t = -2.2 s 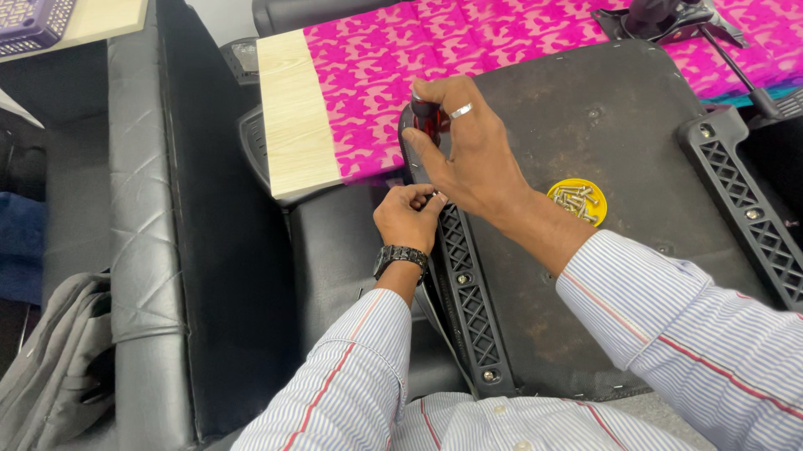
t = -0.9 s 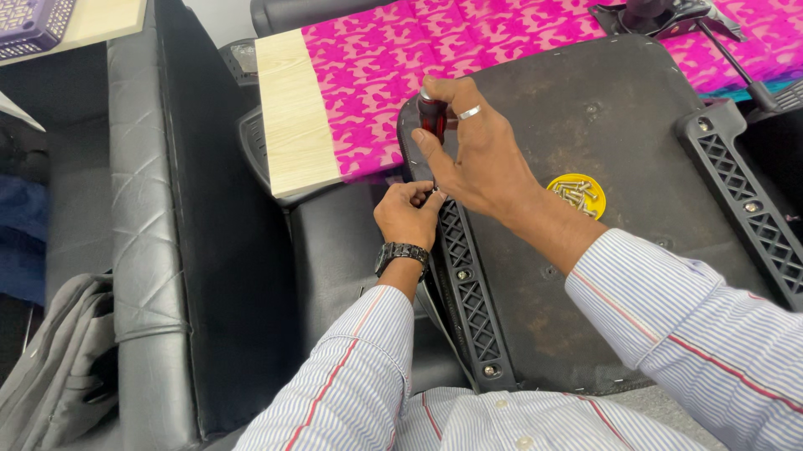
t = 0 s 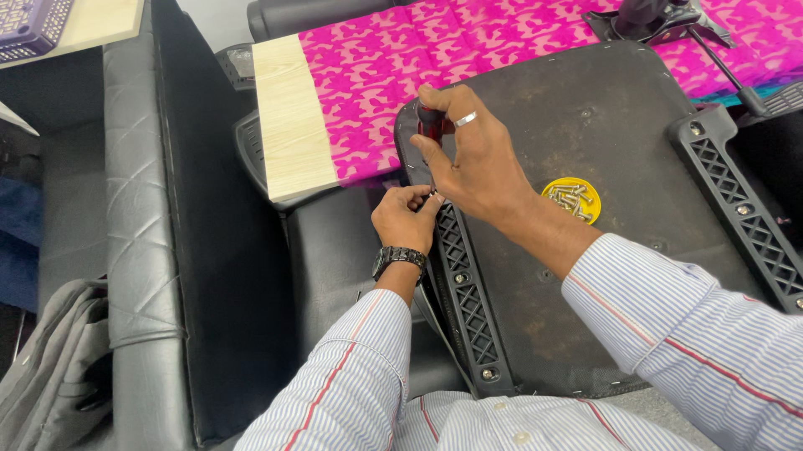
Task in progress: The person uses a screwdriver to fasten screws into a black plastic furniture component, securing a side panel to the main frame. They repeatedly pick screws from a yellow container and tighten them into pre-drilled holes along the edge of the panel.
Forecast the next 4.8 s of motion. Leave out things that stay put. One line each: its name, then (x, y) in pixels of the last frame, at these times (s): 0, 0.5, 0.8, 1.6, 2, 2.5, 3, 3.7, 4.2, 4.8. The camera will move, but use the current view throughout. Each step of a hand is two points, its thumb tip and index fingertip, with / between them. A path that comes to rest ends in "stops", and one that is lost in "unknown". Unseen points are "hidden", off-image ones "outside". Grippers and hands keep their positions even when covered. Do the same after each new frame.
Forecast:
right hand: (415, 138)/(427, 96) (421, 142)/(436, 98) (418, 136)/(428, 90) (413, 131)/(419, 90) (413, 135)/(423, 92) (418, 125)/(433, 86) (416, 137)/(434, 102) (418, 126)/(430, 87) (411, 131)/(418, 91) (407, 129)/(407, 89)

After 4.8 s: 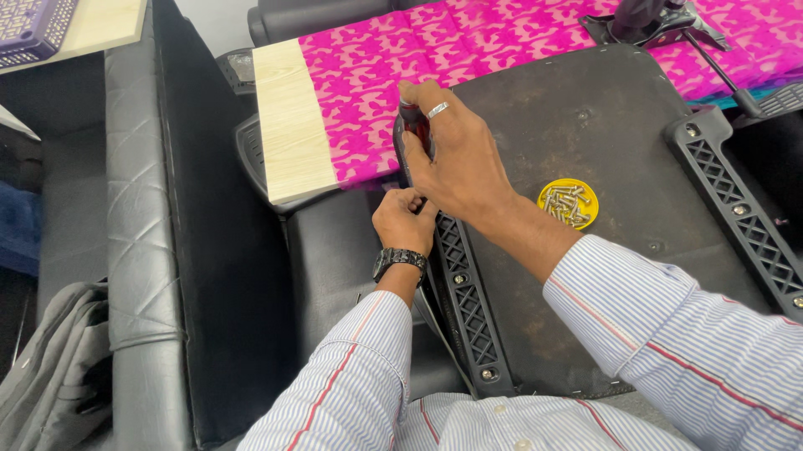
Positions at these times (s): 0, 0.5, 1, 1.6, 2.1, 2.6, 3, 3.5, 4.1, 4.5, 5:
right hand: (405, 130)/(405, 91) (404, 133)/(406, 92) (395, 138)/(401, 97) (393, 148)/(399, 111) (403, 136)/(412, 99) (411, 143)/(429, 103) (410, 145)/(421, 102) (413, 130)/(420, 91) (412, 139)/(420, 104) (404, 151)/(414, 115) (414, 137)/(432, 100)

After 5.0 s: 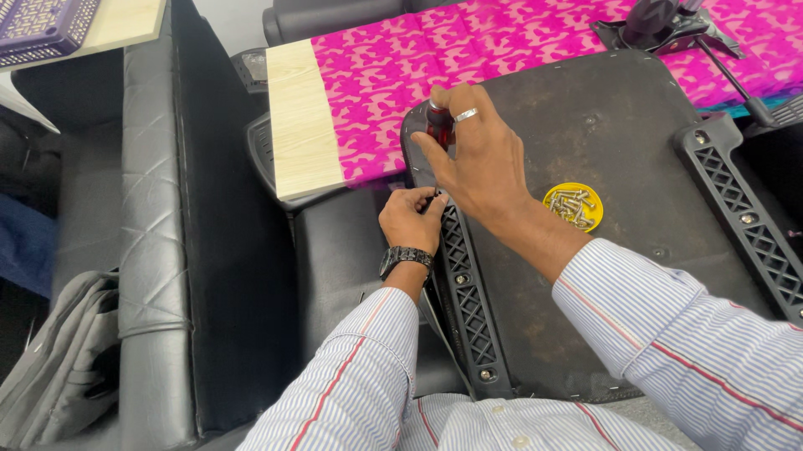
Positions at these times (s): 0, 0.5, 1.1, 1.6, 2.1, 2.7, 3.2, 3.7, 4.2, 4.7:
right hand: (422, 137)/(440, 101) (420, 140)/(436, 100) (418, 143)/(423, 103) (418, 147)/(432, 110) (420, 137)/(432, 100) (423, 140)/(448, 102) (419, 134)/(432, 92) (415, 142)/(422, 102) (426, 142)/(443, 99) (430, 138)/(444, 94)

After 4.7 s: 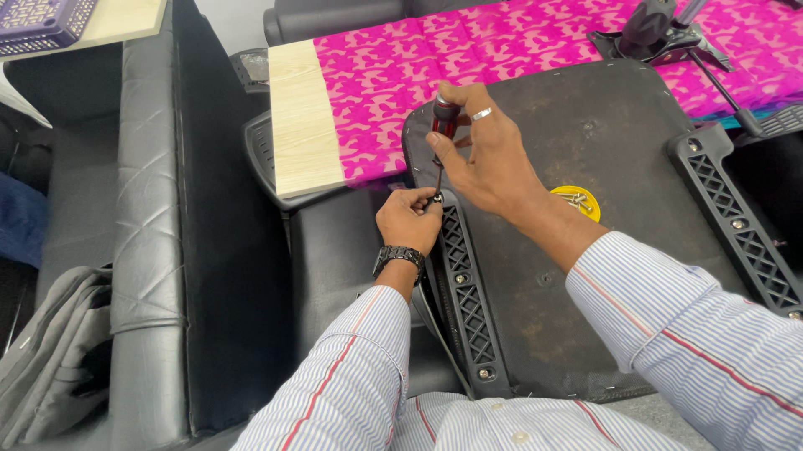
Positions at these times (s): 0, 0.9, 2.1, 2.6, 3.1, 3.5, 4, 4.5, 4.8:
left hand: (438, 203)/(432, 190) (429, 208)/(391, 208) (436, 206)/(421, 220) (472, 230)/(417, 221) (471, 231)/(423, 224) (472, 232)/(422, 221) (473, 231)/(411, 218) stops
right hand: (431, 136)/(447, 93) (451, 122)/(471, 81) (429, 138)/(445, 89) (430, 133)/(440, 86) (429, 138)/(450, 93) (438, 137)/(455, 96) (434, 140)/(444, 94) (430, 143)/(444, 104) (434, 145)/(449, 101)

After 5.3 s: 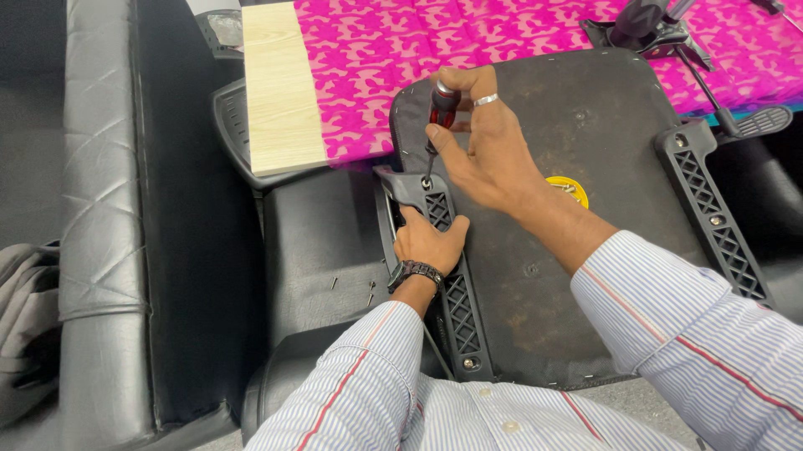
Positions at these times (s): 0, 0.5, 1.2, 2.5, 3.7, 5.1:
red and black screwdriver: (439, 121) (439, 121) (449, 115) (455, 114) (442, 118) (440, 120)
right hand: (433, 131)/(449, 82) (432, 130)/(444, 82) (436, 117)/(460, 78) (441, 115)/(460, 75) (425, 122)/(440, 79) (425, 123)/(442, 80)

